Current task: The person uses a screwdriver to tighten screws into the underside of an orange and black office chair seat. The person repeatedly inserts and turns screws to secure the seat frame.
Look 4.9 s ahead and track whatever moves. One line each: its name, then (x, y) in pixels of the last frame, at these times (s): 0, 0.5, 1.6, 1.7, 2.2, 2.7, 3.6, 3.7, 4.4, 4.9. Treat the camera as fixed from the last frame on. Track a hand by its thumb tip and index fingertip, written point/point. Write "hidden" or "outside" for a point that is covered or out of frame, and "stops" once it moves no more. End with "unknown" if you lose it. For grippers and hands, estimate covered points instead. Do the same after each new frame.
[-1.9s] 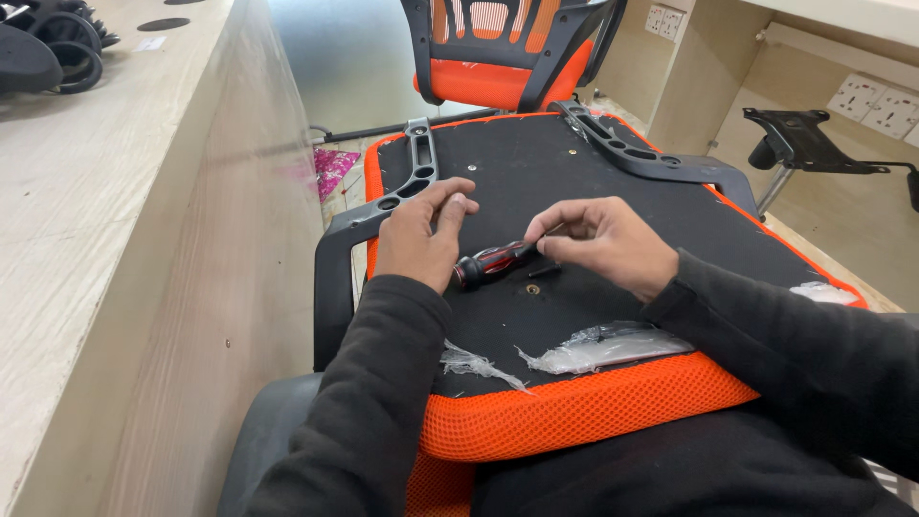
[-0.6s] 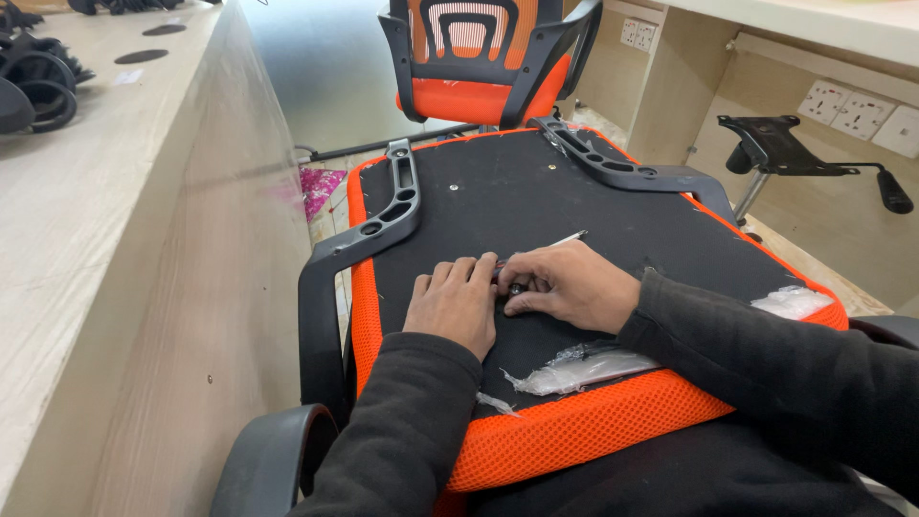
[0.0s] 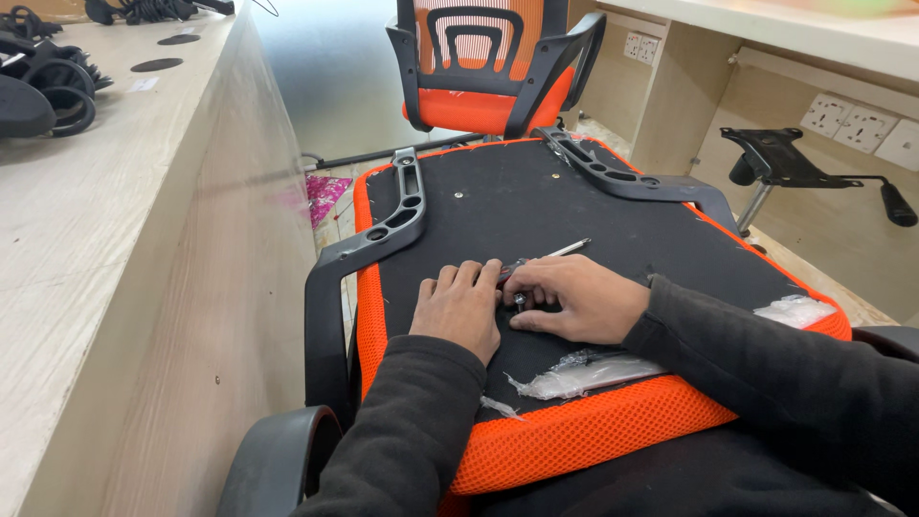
left hand: (491, 305)/(492, 264) (494, 302)/(492, 264) (492, 302)/(494, 262) (492, 302)/(494, 262) (485, 293)/(483, 251) (479, 299)/(481, 252) (474, 314)/(472, 259) stops

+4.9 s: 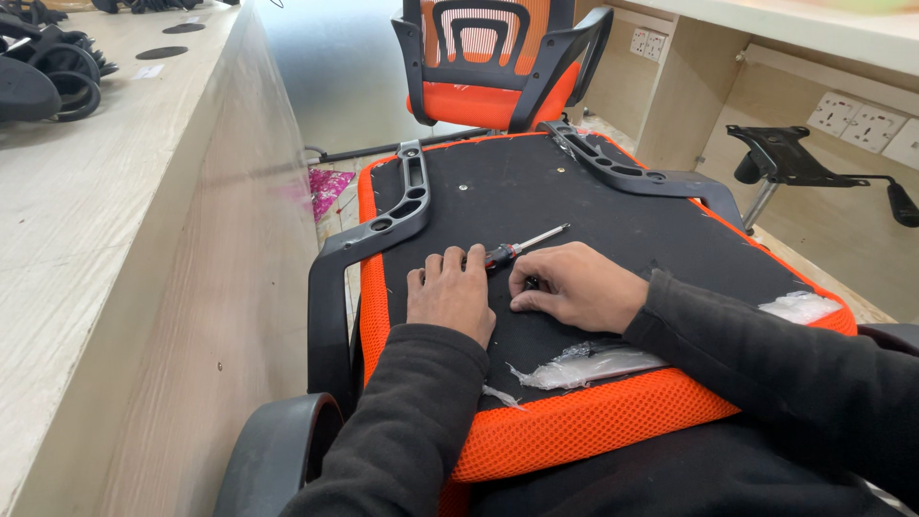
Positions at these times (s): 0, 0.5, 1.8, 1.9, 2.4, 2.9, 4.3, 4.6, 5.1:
screwdriver with black and red handle: (513, 250) (513, 250) (513, 250) (513, 250) (513, 250) (513, 250) (512, 229) (519, 223) (519, 223)

